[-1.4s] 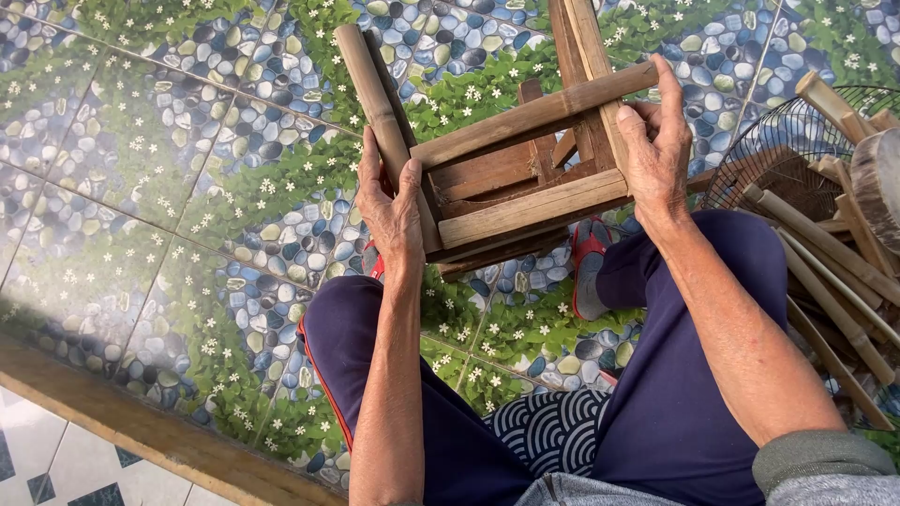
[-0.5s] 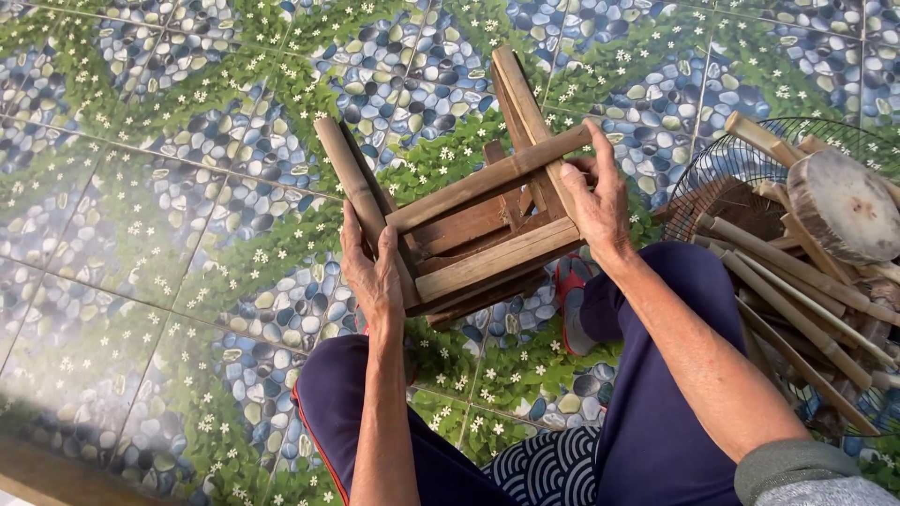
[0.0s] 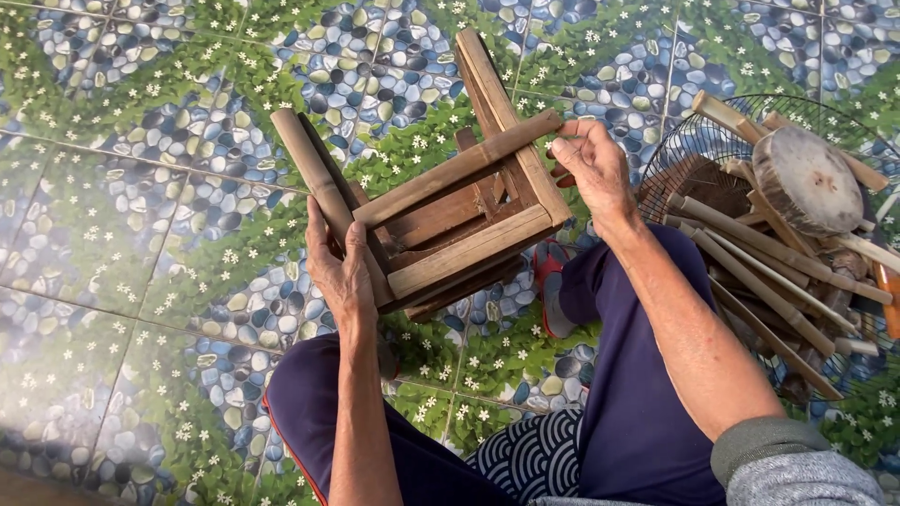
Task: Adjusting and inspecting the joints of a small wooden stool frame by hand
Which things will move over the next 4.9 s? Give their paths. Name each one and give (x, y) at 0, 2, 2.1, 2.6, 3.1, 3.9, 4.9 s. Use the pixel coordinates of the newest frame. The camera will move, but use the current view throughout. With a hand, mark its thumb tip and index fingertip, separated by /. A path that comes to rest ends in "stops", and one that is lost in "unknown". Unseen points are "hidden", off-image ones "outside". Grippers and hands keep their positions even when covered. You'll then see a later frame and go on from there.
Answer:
small wooden and bamboo stool frame: (436, 221) (419, 224) (464, 201) (423, 218) stops
left hand: (356, 220)/(305, 197) (373, 206)/(332, 176) (374, 205)/(337, 182) (348, 223)/(298, 194) (348, 224)/(301, 194) (326, 221)/(296, 202) (322, 225)/(294, 209)

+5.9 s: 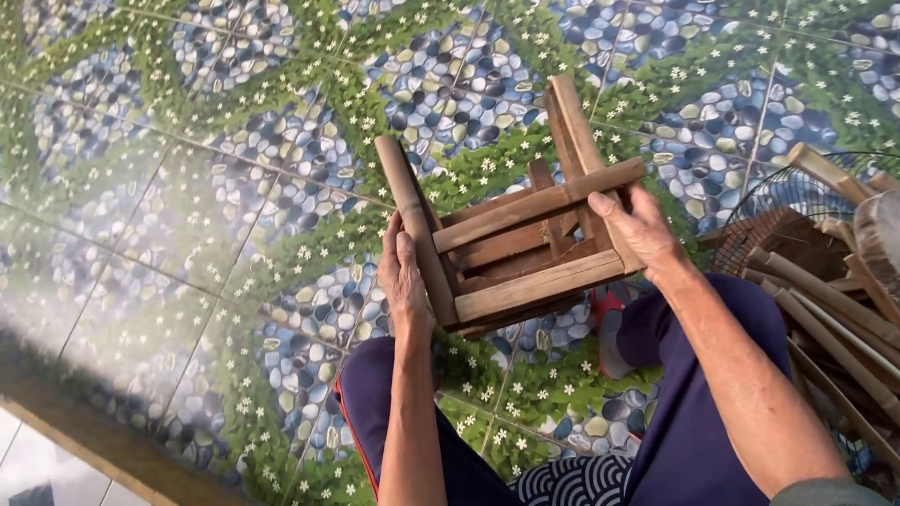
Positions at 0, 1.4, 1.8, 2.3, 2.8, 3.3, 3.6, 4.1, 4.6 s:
right hand: (603, 201)/(621, 185) (641, 162)/(640, 150) (642, 165)/(643, 148) (623, 179)/(642, 151) (613, 190)/(642, 149) (606, 192)/(638, 151) stops

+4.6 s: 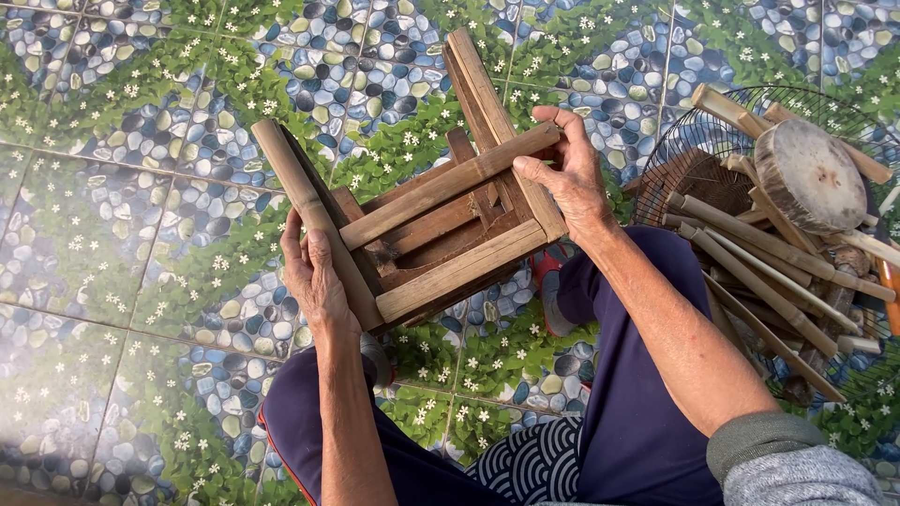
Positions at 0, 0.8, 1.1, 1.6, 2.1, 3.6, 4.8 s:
right hand: (513, 160)/(538, 112) (509, 160)/(535, 109) (515, 158)/(533, 111) (516, 157)/(532, 112) (522, 146)/(534, 110) (536, 154)/(533, 146) (521, 151)/(520, 158)

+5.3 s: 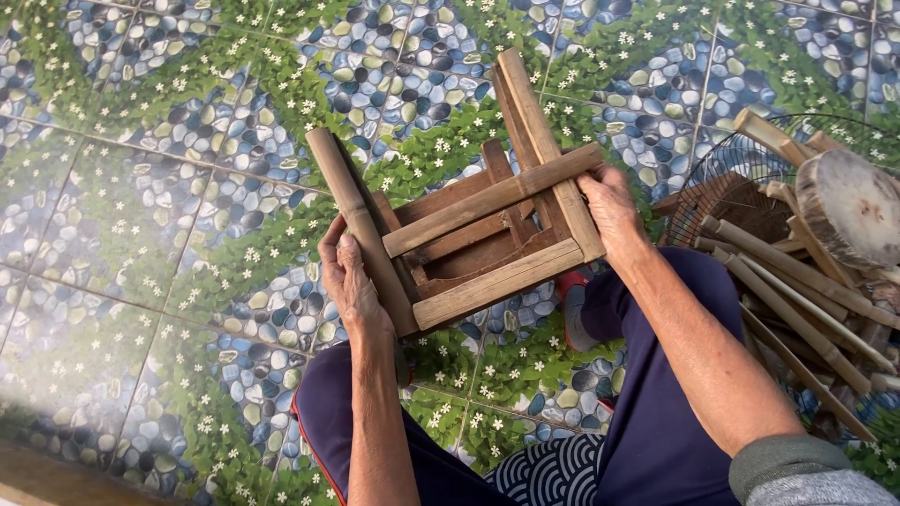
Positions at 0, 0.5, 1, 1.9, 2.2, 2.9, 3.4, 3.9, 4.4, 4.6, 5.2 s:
right hand: (571, 177)/(565, 173) (576, 186)/(566, 180) (578, 189)/(567, 181) (573, 182)/(562, 177) (568, 178)/(561, 168) (575, 172)/(571, 181) (551, 161)/(551, 159) (559, 159)/(556, 145) (580, 179)/(562, 147) (624, 137)/(586, 137) (648, 128)/(583, 100)

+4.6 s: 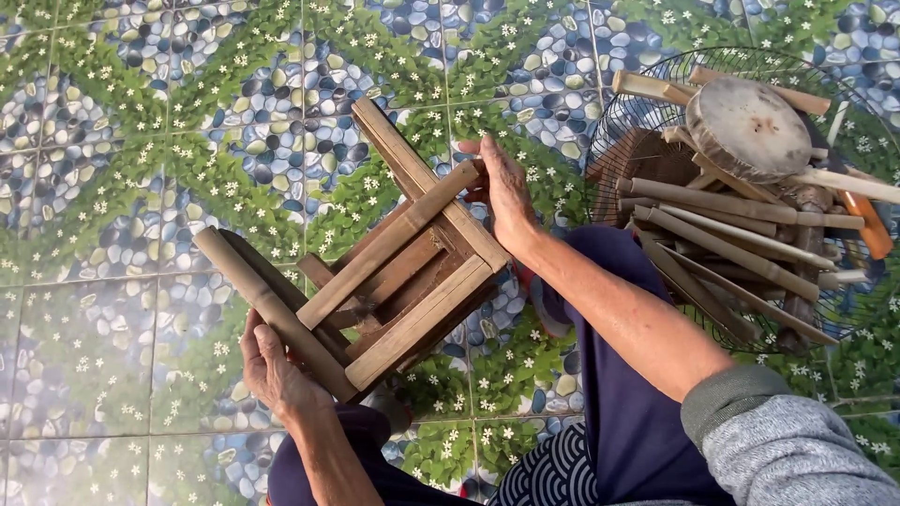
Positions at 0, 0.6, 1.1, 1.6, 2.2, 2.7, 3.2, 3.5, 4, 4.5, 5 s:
small wooden and bamboo stool frame: (385, 278) (383, 280) (375, 281) (369, 287) (370, 286) (370, 287) (370, 286) (370, 284) (374, 288) (376, 289) (381, 285)
right hand: (489, 144)/(462, 151) (488, 139)/(438, 123) (460, 145)/(423, 134) (437, 165)/(422, 138) (427, 184)/(422, 137) (426, 184)/(419, 142) (425, 185)/(417, 144) (426, 187)/(420, 145) (429, 180)/(426, 130) (466, 200)/(463, 128) (451, 228)/(481, 180)

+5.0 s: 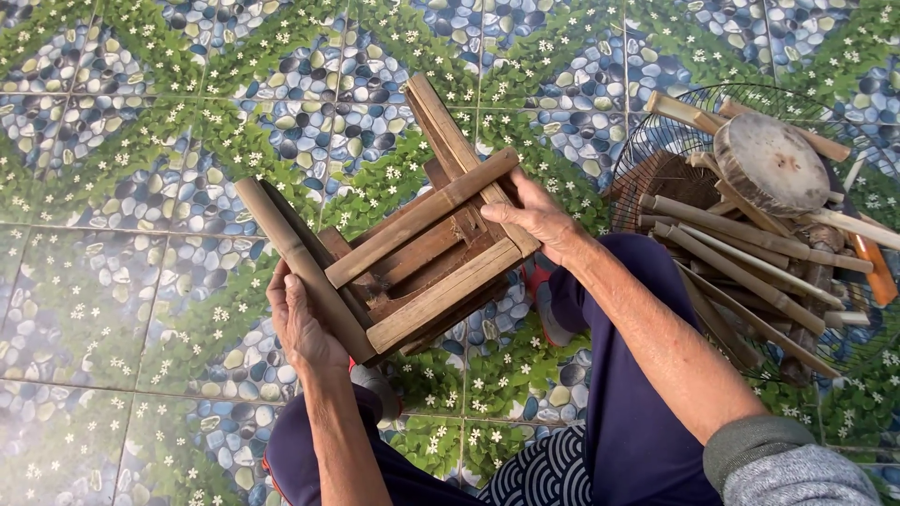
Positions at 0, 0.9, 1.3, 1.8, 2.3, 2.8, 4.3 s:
right hand: (485, 211)/(515, 173) (478, 210)/(480, 173) (479, 206)/(480, 177) (490, 206)/(488, 180) (477, 205)/(486, 172) (526, 160)/(525, 153) (531, 150)/(512, 159)

